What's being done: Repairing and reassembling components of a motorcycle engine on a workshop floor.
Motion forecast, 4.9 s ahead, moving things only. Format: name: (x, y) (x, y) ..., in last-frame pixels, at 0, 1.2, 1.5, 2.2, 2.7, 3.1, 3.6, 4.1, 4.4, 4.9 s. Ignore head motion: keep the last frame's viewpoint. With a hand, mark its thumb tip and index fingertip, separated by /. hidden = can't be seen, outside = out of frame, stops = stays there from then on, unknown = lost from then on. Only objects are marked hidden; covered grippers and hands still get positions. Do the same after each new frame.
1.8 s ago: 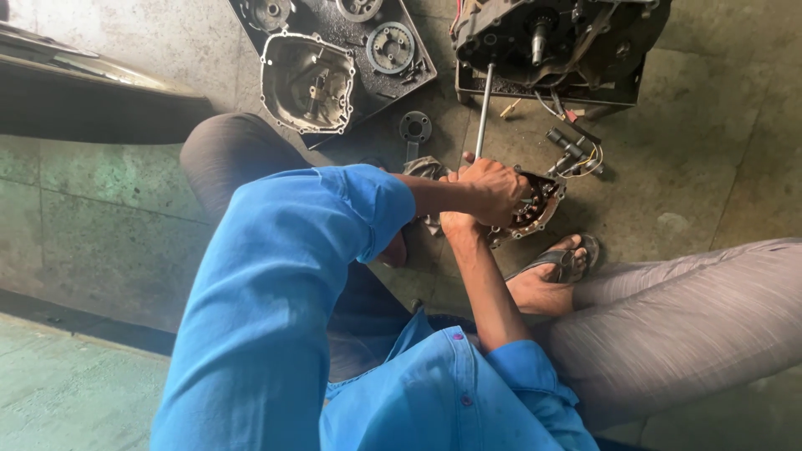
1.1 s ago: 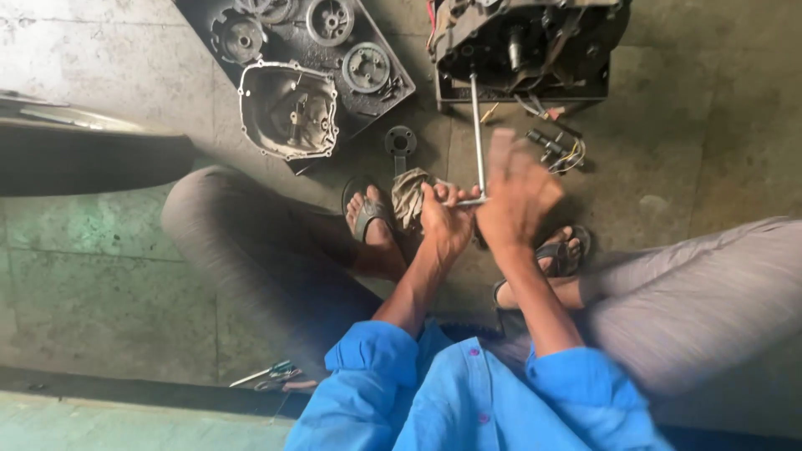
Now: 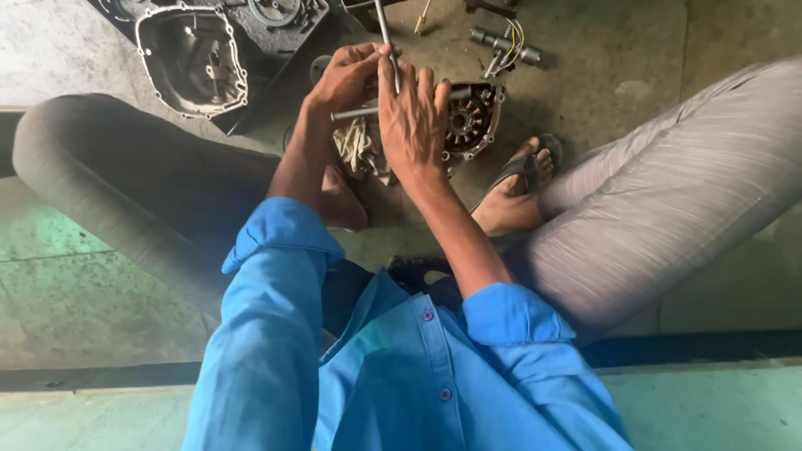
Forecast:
T-handle socket wrench: (390, 53) (405, 55) (396, 62) (392, 64) (399, 63) (400, 65) (395, 64) (394, 62) (385, 63) (379, 70)
left hand: (387, 49)/(396, 59) (407, 52)/(423, 56) (401, 50)/(420, 56) (398, 42)/(419, 54) (406, 48)/(427, 59) (412, 52)/(432, 65) (408, 49)/(430, 61) (401, 47)/(430, 64) (390, 44)/(421, 62) (388, 70)/(409, 86)
right hand: (393, 90)/(391, 43) (383, 161)/(383, 123) (392, 159)/(387, 106) (414, 150)/(420, 120) (390, 174)/(385, 158) (383, 195)/(365, 163) (416, 160)/(439, 113) (398, 179)/(392, 136) (423, 155)/(427, 126) outside

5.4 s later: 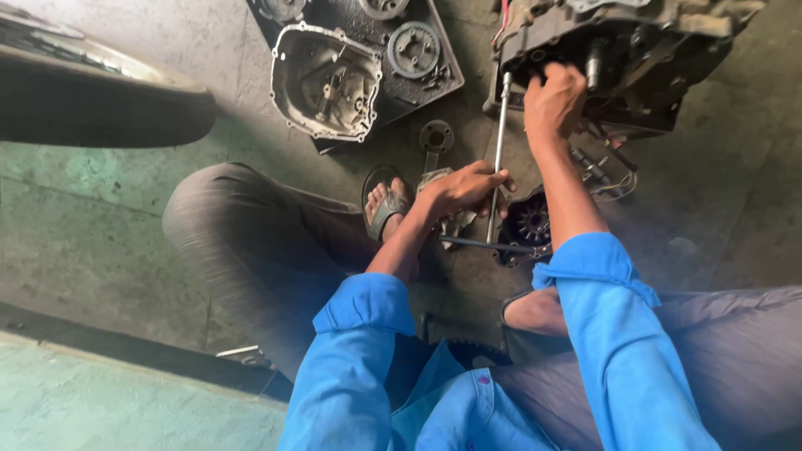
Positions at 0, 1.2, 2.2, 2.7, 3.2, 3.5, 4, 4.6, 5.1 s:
T-handle socket wrench: (499, 163) (493, 163) (492, 166) (467, 187) (440, 191) (442, 192) (490, 190) (587, 200) (576, 193)
long steel bolt: hidden hidden hidden (458, 126) (416, 102) (415, 93) (415, 93) hidden hidden
left hand: (505, 174)/(511, 192) (501, 176)/(503, 196) (498, 177)/(500, 197) (475, 192)/(475, 206) (455, 189)/(461, 203) (452, 188)/(460, 202) (494, 186)/(501, 205) (586, 223)/(574, 223) (579, 193)/(570, 190)
right hand: (535, 76)/(544, 77) (536, 84)/(533, 83) (527, 95)/(533, 102) (467, 133)/(471, 137) (428, 106)/(429, 103) (451, 124)/(453, 117) (500, 251)/(509, 224) (585, 265)/(567, 264) (580, 232)/(562, 218)

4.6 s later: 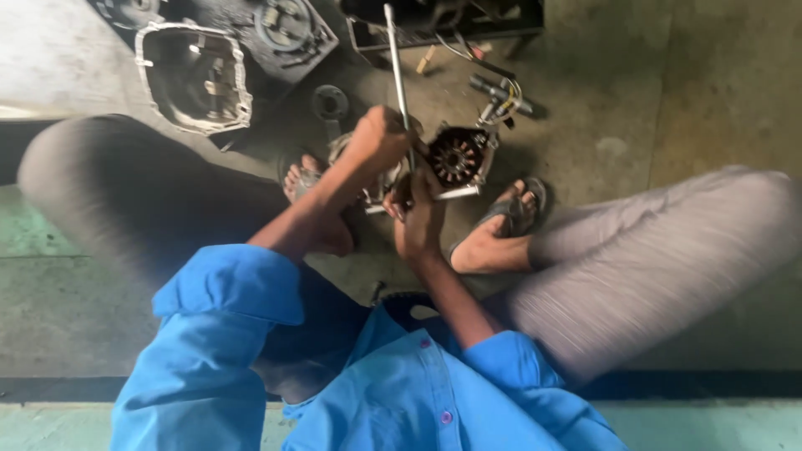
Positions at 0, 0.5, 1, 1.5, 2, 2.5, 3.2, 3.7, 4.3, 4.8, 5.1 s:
T-handle socket wrench: (403, 110) (386, 106) (390, 109) (386, 104) (381, 106) (390, 102) (416, 98) (403, 101) (398, 110) (408, 95) (393, 98)
left hand: (417, 133)/(414, 137) (392, 105)/(392, 107) (393, 98)/(390, 100) (455, 135)/(440, 106) (446, 179)/(438, 147) (415, 158)/(396, 171) (405, 69)/(382, 39) (412, 90)/(404, 64) (405, 91)/(399, 64) (410, 84)/(406, 47) (470, 197)/(451, 159)
right hand: (419, 169)/(403, 174) (397, 139)/(378, 132) (393, 131)/(383, 146) (387, 123)/(372, 113) (397, 156)/(395, 149) (378, 181)/(389, 170) (417, 124)/(411, 105) (400, 141)/(395, 115) (402, 150)/(391, 154) (396, 142)/(392, 113) (376, 161)/(374, 142)

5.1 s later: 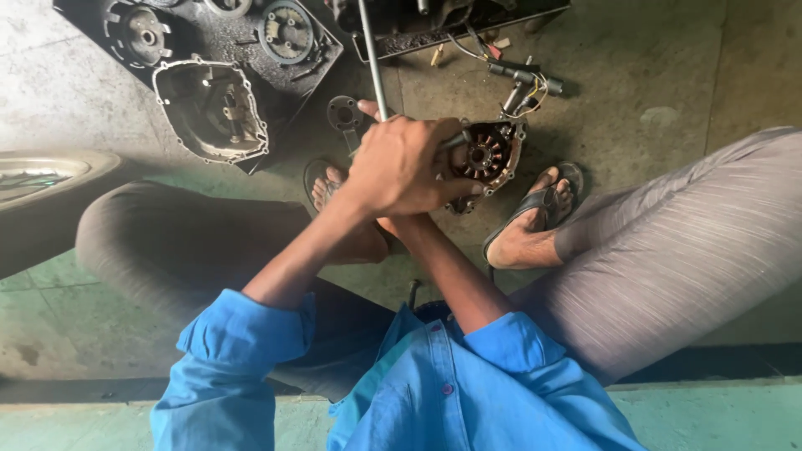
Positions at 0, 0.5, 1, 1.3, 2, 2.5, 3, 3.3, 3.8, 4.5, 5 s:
T-handle socket wrench: (377, 88) (393, 83) (400, 81) (409, 78) (390, 77) (394, 89) (386, 93) (390, 90) (387, 100) (385, 95) (379, 98)
left hand: (476, 191)/(449, 149) (459, 163)/(457, 149) (382, 145)/(372, 161) (355, 127)/(348, 113) (390, 62)/(411, 78) (386, 60)/(410, 78) (373, 60)/(407, 80) (375, 60)/(411, 81) (374, 59)/(410, 83) (379, 58)/(414, 70) (369, 51)/(404, 61)
right hand: (373, 157)/(369, 135) (381, 165)/(383, 145) (410, 146)/(425, 83) (437, 129)/(427, 73) (404, 120)/(397, 101) (380, 221)/(362, 168) (383, 215)/(375, 184) (415, 208)/(414, 164) (377, 240)/(354, 187) (427, 197)/(436, 132) (392, 227)/(391, 182)

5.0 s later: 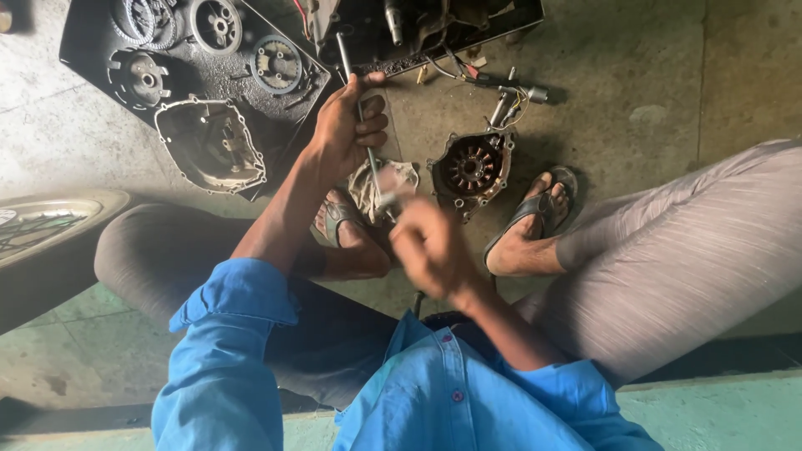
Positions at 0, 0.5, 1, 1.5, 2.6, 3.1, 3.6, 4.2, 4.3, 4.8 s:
T-handle socket wrench: (361, 118) (361, 128) (375, 129) (380, 120) (375, 124) (377, 136) (369, 131) stops
left hand: (349, 73)/(383, 80) (342, 66)/(376, 69) (358, 63)/(389, 65) (376, 81)/(395, 82) (366, 72)/(391, 76) (368, 73)/(396, 79) (352, 69)/(385, 69) stops
right hand: (383, 241)/(379, 197) (386, 218)/(394, 175) (407, 219)/(421, 206) (408, 232)/(381, 207) (416, 231)/(413, 203) (388, 267)/(365, 247) (396, 237)/(405, 198) (405, 249)/(394, 196) (383, 274)/(362, 231) (414, 272)/(410, 257)

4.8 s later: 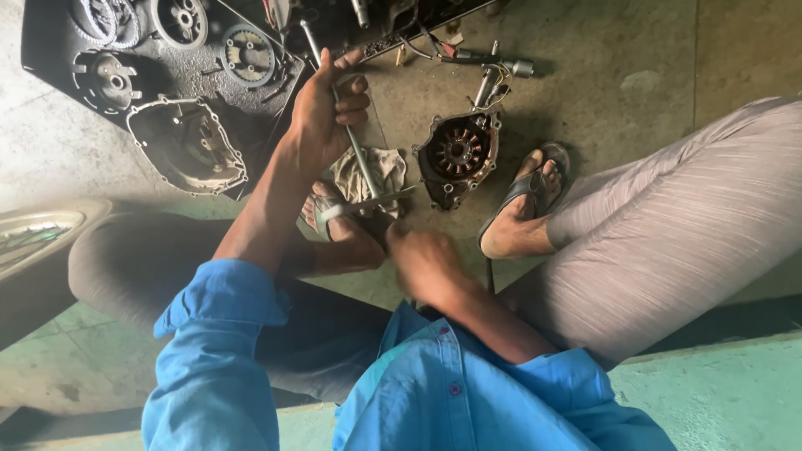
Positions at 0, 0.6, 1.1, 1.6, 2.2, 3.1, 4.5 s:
T-handle socket wrench: (341, 113) (341, 134) (327, 143) (327, 137) (324, 139) (298, 154) (262, 189)
long steel bolt: hidden hidden hidden hidden (373, 76) (394, 147) hidden
left hand: (323, 49)/(357, 56) (330, 95)/(354, 103) (317, 106)/(339, 112) (318, 105)/(339, 111) (316, 104)/(333, 109) (271, 110)/(284, 116) (208, 161)/(222, 146)
right hand: (403, 259)/(397, 244) (346, 43)/(343, 22) (328, 7)/outside (324, 13)/(333, 1) (380, 90)/(386, 89) (391, 150)/(401, 149) (359, 136)/(354, 133)

